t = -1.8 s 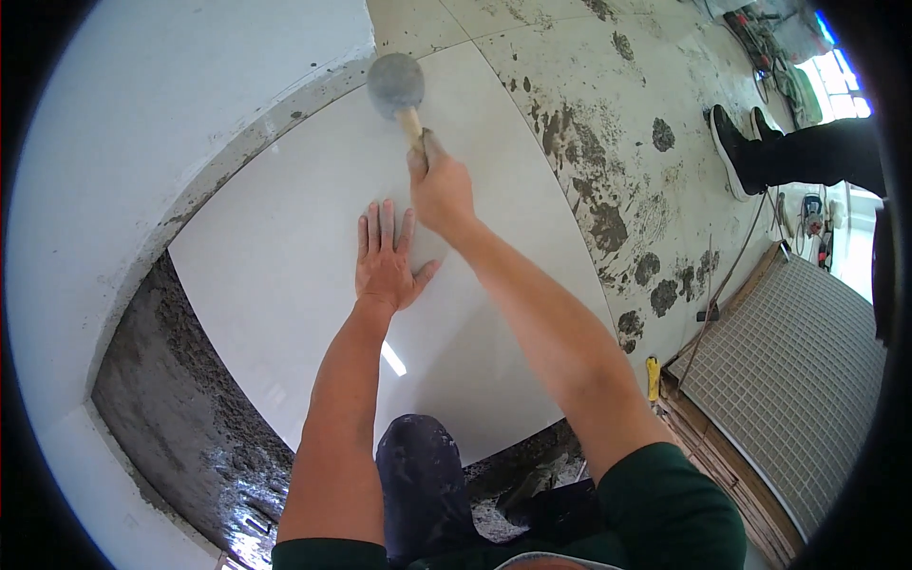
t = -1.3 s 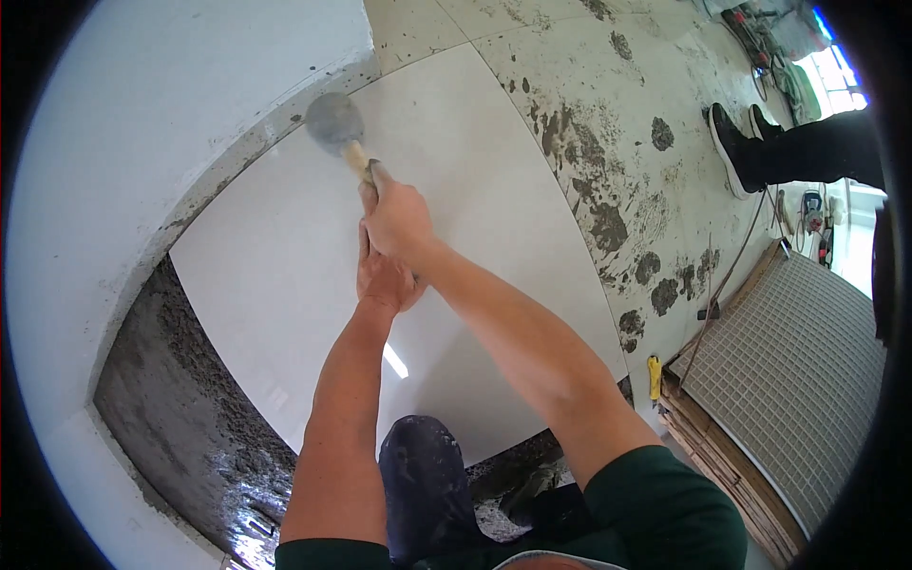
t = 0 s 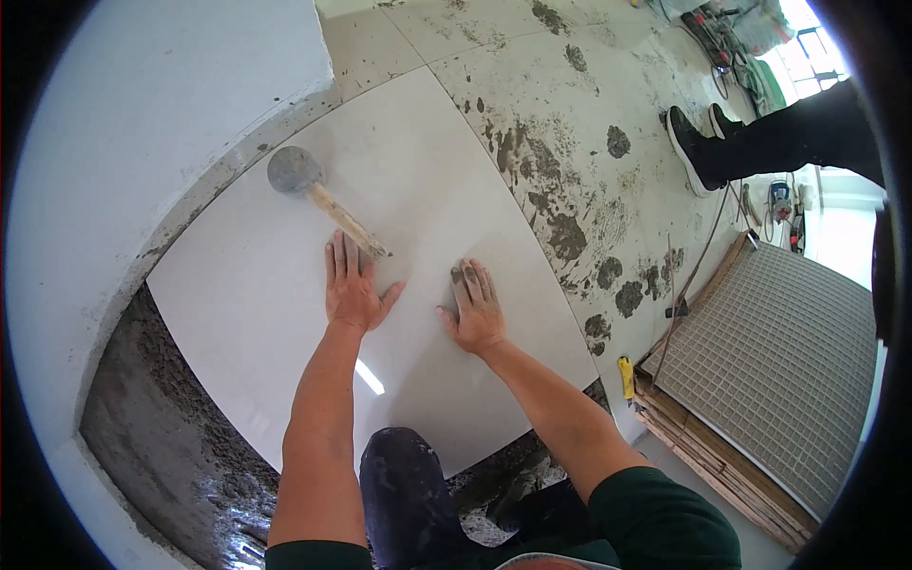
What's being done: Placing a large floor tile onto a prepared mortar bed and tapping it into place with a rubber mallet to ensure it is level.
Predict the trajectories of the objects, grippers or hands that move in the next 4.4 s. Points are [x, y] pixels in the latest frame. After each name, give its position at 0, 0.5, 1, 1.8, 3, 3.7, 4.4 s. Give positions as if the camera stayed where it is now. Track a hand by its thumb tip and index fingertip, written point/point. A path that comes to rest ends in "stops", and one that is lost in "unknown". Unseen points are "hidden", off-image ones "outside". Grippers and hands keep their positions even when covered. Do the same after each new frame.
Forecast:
rubber mallet with wooden handle: [316, 192] [316, 192] [316, 192] [316, 192] [350, 149] [234, 216] [242, 217]

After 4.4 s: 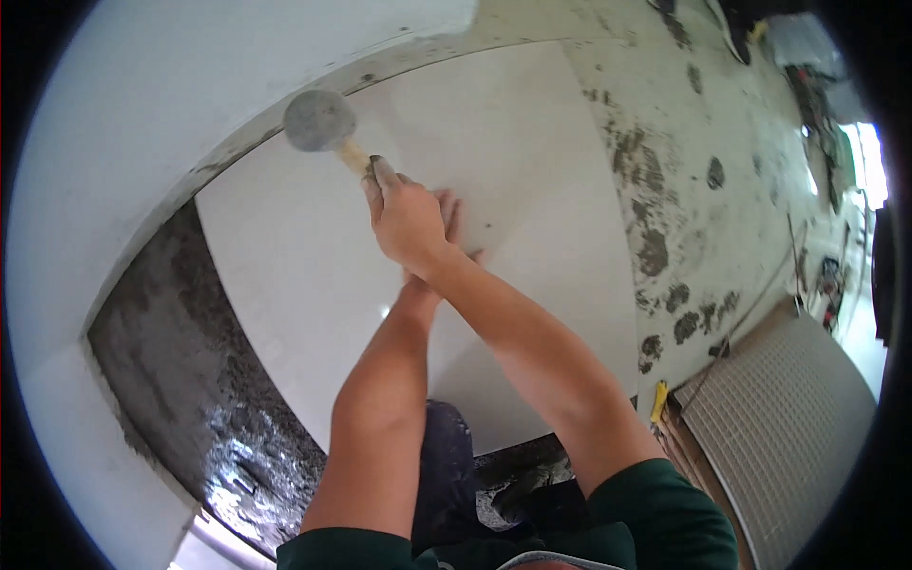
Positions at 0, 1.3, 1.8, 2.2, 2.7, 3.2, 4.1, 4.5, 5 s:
rubber mallet with wooden handle: [341, 142] [518, 107] [524, 118] stops
left hand: [477, 251]/[455, 202] [471, 250]/[454, 199] [462, 228]/[445, 183] [449, 208]/[434, 167] [446, 298]/[428, 254] [334, 414]/[300, 398] [324, 407]/[299, 401] [324, 413]/[308, 408] [313, 409]/[297, 403]
right hand: [366, 182]/[372, 175] [522, 145]/[520, 147] [538, 389]/[556, 352] [539, 392]/[560, 357] [599, 393]/[602, 386] [605, 380]/[595, 374] [611, 376]/[607, 377] stops

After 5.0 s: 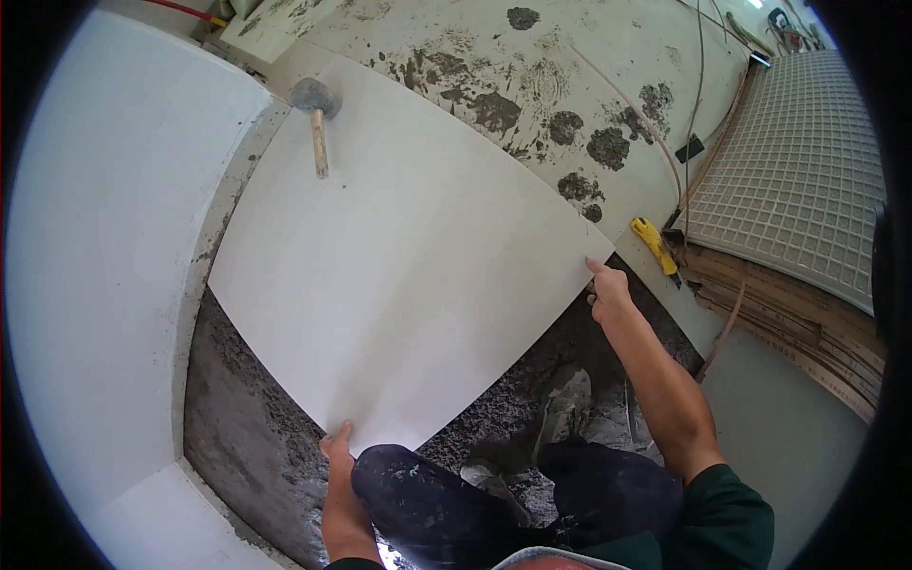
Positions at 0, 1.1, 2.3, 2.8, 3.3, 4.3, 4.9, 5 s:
rubber mallet with wooden handle: [316, 117] [316, 117] [316, 117] [313, 106] [287, 97] [234, 210] [232, 219] [248, 175]
left hand: [350, 422]/[340, 424] [343, 418]/[341, 423] [349, 238]/[309, 229] [351, 201]/[309, 183] [355, 203]/[315, 187] [361, 205]/[320, 191] [349, 214]/[308, 196] [359, 206]/[316, 186]
right hand: [588, 256]/[587, 267] [582, 247]/[584, 261] [555, 261]/[578, 247] [312, 143]/[340, 127] [298, 116]/[301, 123] [255, 220]/[265, 218] [251, 235]/[260, 240] [264, 199]/[274, 205]

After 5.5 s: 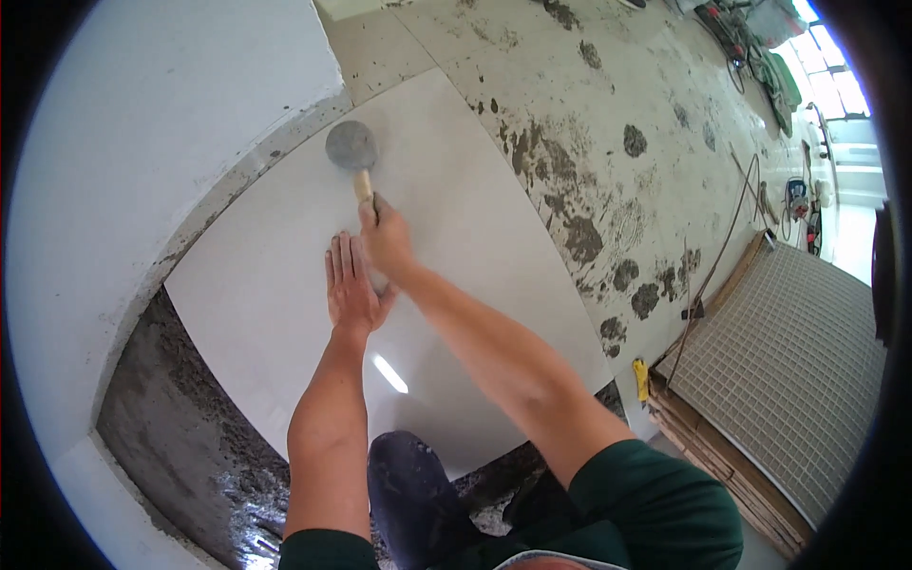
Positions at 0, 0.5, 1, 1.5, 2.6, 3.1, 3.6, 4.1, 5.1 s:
rubber mallet with wooden handle: [359, 170] [361, 186] [361, 186] [361, 186] [361, 186] [361, 186] [331, 181] [186, 302] [304, 187]
left hand: [393, 279]/[355, 236] [375, 279]/[333, 240] unknown
right hand: [361, 199]/[361, 204] [462, 332]/[461, 283] [453, 326]/[455, 281] [457, 333]/[456, 284] [489, 266]/[525, 232] [504, 259]/[538, 228] [341, 225]/[346, 220] [225, 320]/[228, 308] [317, 242]/[322, 244]

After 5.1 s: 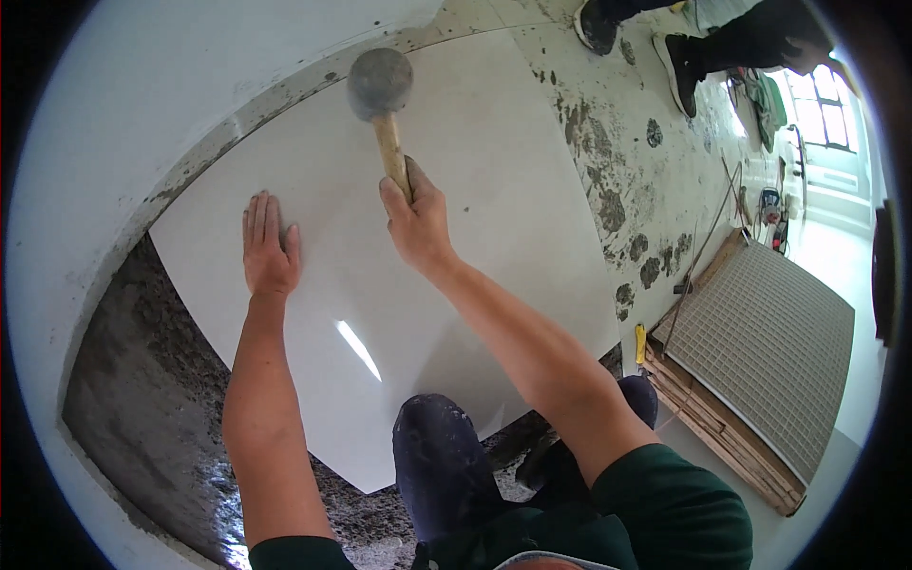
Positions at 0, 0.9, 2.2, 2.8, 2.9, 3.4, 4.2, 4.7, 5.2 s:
left hand: [294, 226]/[275, 195] [295, 232]/[266, 210] [415, 272]/[372, 255] [413, 272]/[369, 255] [414, 272]/[371, 255] [400, 264]/[358, 247] [383, 266]/[340, 250] [425, 293]/[372, 280] [424, 298]/[367, 289]
right hand: [386, 180]/[384, 184] [468, 294]/[475, 249] [467, 292]/[476, 247] [466, 291]/[474, 246] [466, 291]/[474, 246] [461, 290]/[469, 244] [455, 238]/[467, 196] [464, 209]/[483, 170] [462, 220]/[479, 179]

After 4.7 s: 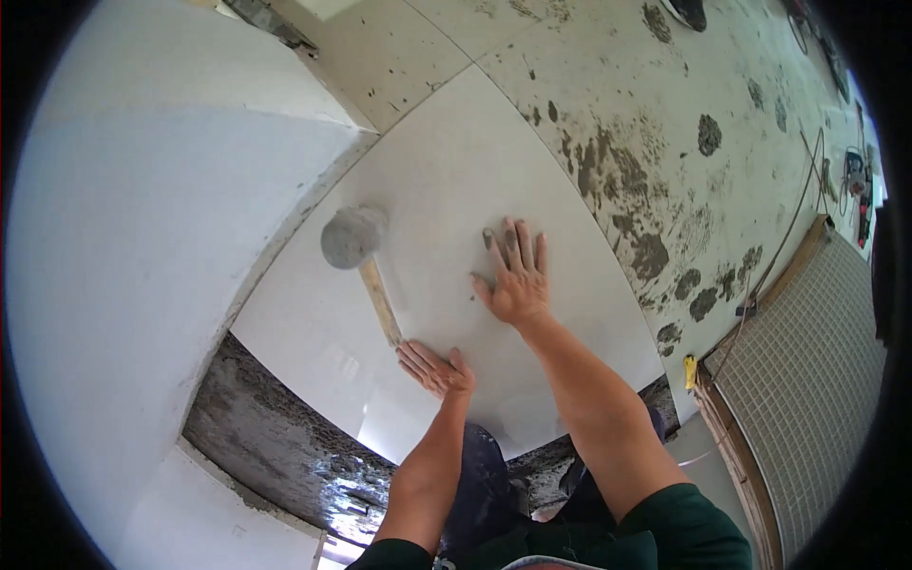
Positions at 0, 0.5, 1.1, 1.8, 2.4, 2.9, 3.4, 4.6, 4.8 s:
large white floor tile: [456, 285] [456, 285] [456, 285] [456, 285] [456, 285] [456, 285] [456, 285] [476, 309] [471, 311]
left hand: [454, 347]/[408, 341] [456, 350]/[408, 344] [460, 347]/[413, 342] [467, 339]/[423, 331] [450, 335]/[404, 329] [444, 324]/[401, 320] [421, 309]/[377, 298] unknown
right hand: [475, 276]/[490, 230] [478, 282]/[491, 235] [482, 279]/[495, 231] [491, 264]/[507, 217] [472, 262]/[486, 215] [566, 361]/[570, 329] [616, 396]/[613, 388] [648, 373]/[658, 350] [642, 375]/[649, 357]

